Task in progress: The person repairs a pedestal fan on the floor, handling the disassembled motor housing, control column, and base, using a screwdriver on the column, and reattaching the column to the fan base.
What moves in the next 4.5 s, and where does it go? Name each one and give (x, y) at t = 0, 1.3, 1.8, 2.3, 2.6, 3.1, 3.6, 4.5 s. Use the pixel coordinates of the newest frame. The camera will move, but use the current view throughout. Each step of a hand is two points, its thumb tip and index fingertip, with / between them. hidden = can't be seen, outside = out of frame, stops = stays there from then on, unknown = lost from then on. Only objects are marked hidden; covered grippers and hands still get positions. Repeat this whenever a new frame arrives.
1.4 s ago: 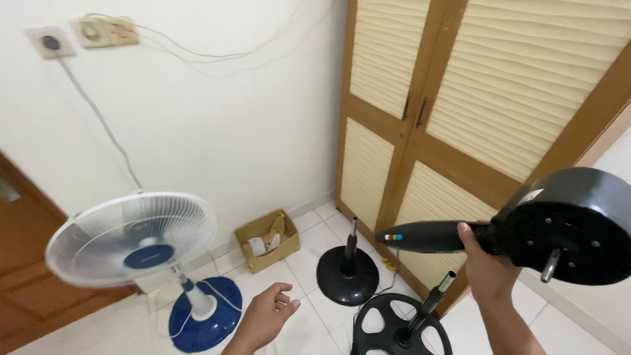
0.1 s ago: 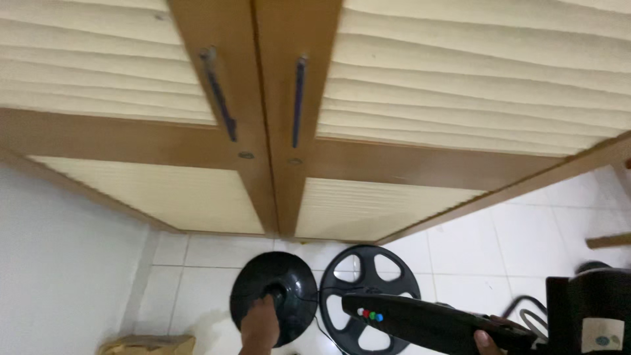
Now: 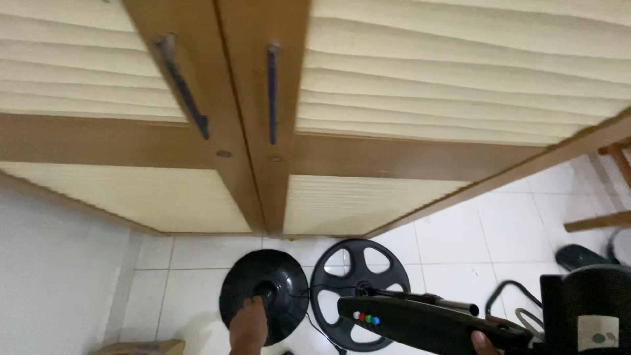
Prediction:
black fan control column with motor head: (493, 333) outside outside outside outside outside outside (515, 316)
solid round black fan base with pole: (264, 294) outside (536, 347) (520, 333) (514, 333) (502, 325) (498, 329) (477, 315)
left hand: (260, 307)/(258, 297) outside (535, 345)/(524, 335) (527, 317)/(515, 307) (543, 309)/(534, 299) (538, 309)/(544, 284) (540, 304)/(540, 292) (512, 350)/(491, 322)
right hand: (445, 300)/(458, 297) outside outside outside outside outside outside (525, 295)/(514, 295)

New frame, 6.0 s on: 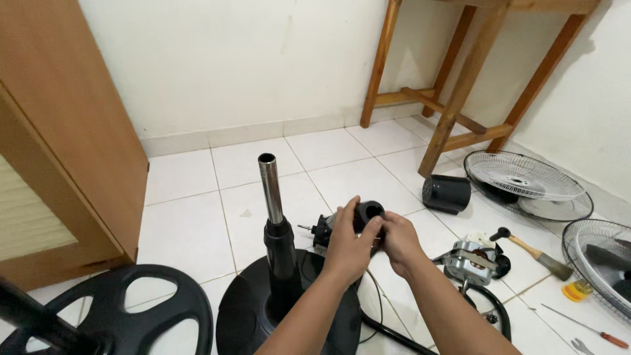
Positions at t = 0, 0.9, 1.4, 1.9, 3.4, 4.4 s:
black fan control column with motor head: (363, 217) (345, 207) (352, 223) (352, 229) stops
small metal screw: hidden (358, 193) (346, 205) stops
left hand: (379, 216)/(357, 196) (357, 202)/(350, 194) (351, 203)/(347, 196) (348, 203)/(344, 203) stops
right hand: (378, 217)/(366, 215) (363, 186)/(359, 195) (349, 186)/(349, 210) (360, 195)/(357, 199) (352, 201)/(349, 203) (352, 194)/(349, 191)

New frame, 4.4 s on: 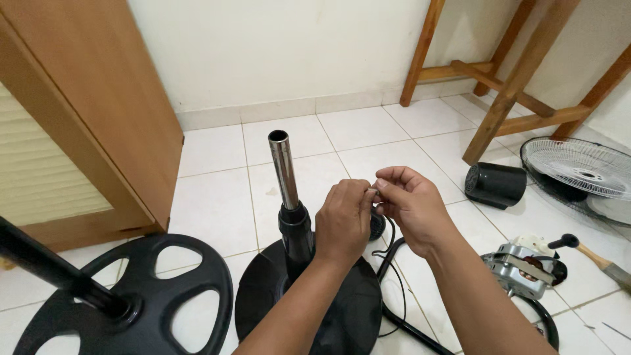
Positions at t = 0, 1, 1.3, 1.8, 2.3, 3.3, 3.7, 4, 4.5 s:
black fan control column with motor head: (377, 223) (374, 223) (372, 226) (372, 221) (369, 218) (368, 213) (371, 209) (371, 207) (381, 218)
left hand: (373, 191)/(368, 190) (368, 190)/(365, 188) (369, 190)/(364, 189) (367, 189)/(362, 189) (359, 185)/(363, 187) (361, 205)/(360, 189) (374, 197)/(373, 186) (380, 191)/(376, 188) (383, 194)/(382, 187)
right hand: (381, 181)/(379, 176) (378, 192)/(376, 185) (378, 180)/(374, 197) (396, 182)/(383, 182) (371, 186)/(371, 192) (377, 184)/(373, 193) (384, 188)/(383, 198) (390, 182)/(388, 198) (395, 184)/(385, 198)

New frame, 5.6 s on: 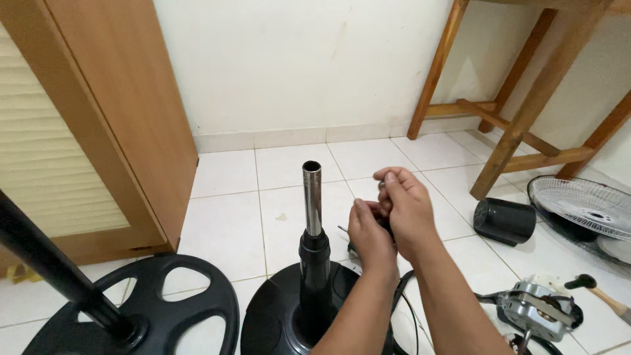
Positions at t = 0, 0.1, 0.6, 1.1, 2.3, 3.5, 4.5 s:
black fan control column with motor head: (383, 227) (375, 223) (379, 238) (384, 239) (392, 247) (429, 271) (428, 268)
small metal screw: (382, 184) (386, 185) (407, 191) hidden hidden hidden hidden
left hand: (357, 199)/(380, 206) (347, 207)/(372, 211) (331, 206)/(365, 217) (367, 216)/(378, 231) (408, 278)/(373, 270) (432, 325)/(431, 316) (424, 307)/(427, 302)
right hand: (388, 173)/(375, 176) (376, 176)/(362, 182) (419, 182)/(408, 180) (385, 246)/(385, 241) (387, 246)/(386, 273) (442, 271)/(412, 285) (442, 260)/(419, 281)

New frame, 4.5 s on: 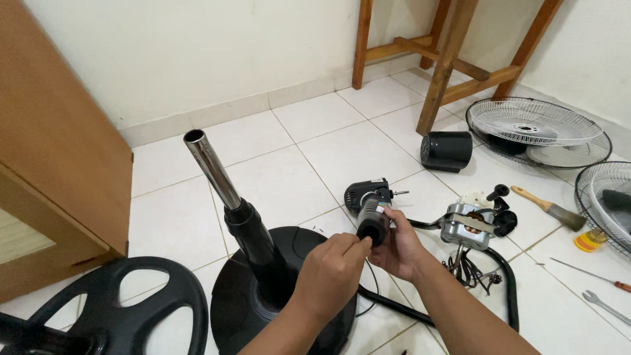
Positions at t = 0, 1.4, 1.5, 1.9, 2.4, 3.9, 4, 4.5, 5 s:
black fan control column with motor head: (373, 212) (362, 214) (362, 215) (365, 216) (366, 214) (365, 210) (365, 210) (363, 209) (350, 203)
left hand: (364, 250)/(366, 245) (342, 255)/(341, 252) (343, 254)/(342, 253) (351, 250)/(353, 251) (350, 245)/(354, 244) (354, 261)/(353, 248) (355, 260)/(355, 239) (360, 271)/(349, 259) (343, 238)/(333, 226)
right hand: (384, 202)/(367, 226) (368, 207)/(351, 233) (369, 209)/(352, 234) (379, 210)/(358, 232) (382, 198)/(359, 228) (353, 207)/(361, 232) (355, 207)/(363, 233) (351, 209)/(360, 234) (359, 188)/(340, 224)

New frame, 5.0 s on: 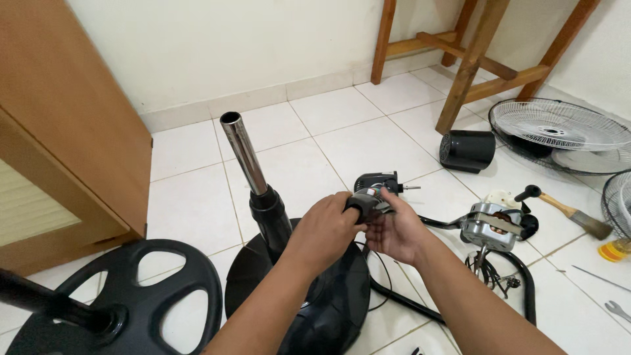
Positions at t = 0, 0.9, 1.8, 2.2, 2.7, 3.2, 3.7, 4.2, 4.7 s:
black fan control column with motor head: (371, 197) (350, 189) (374, 204) (375, 203) (364, 210) (363, 210) (360, 206) (342, 198) (331, 198)
left hand: (363, 232)/(353, 219) (344, 232)/(333, 228) (350, 218)/(351, 220) (373, 219)/(380, 242) (353, 213)/(354, 232) (358, 222)/(368, 247) (354, 217)/(354, 224) (314, 209)/(328, 199) (297, 212)/(308, 203)
right hand: (381, 182)/(359, 218) (336, 179)/(340, 206) (379, 201)/(366, 225) (384, 207)/(374, 228) (376, 226)/(370, 239) (388, 258)/(377, 255) (380, 252)/(374, 246) (349, 228)/(351, 221) (343, 224)/(346, 217)

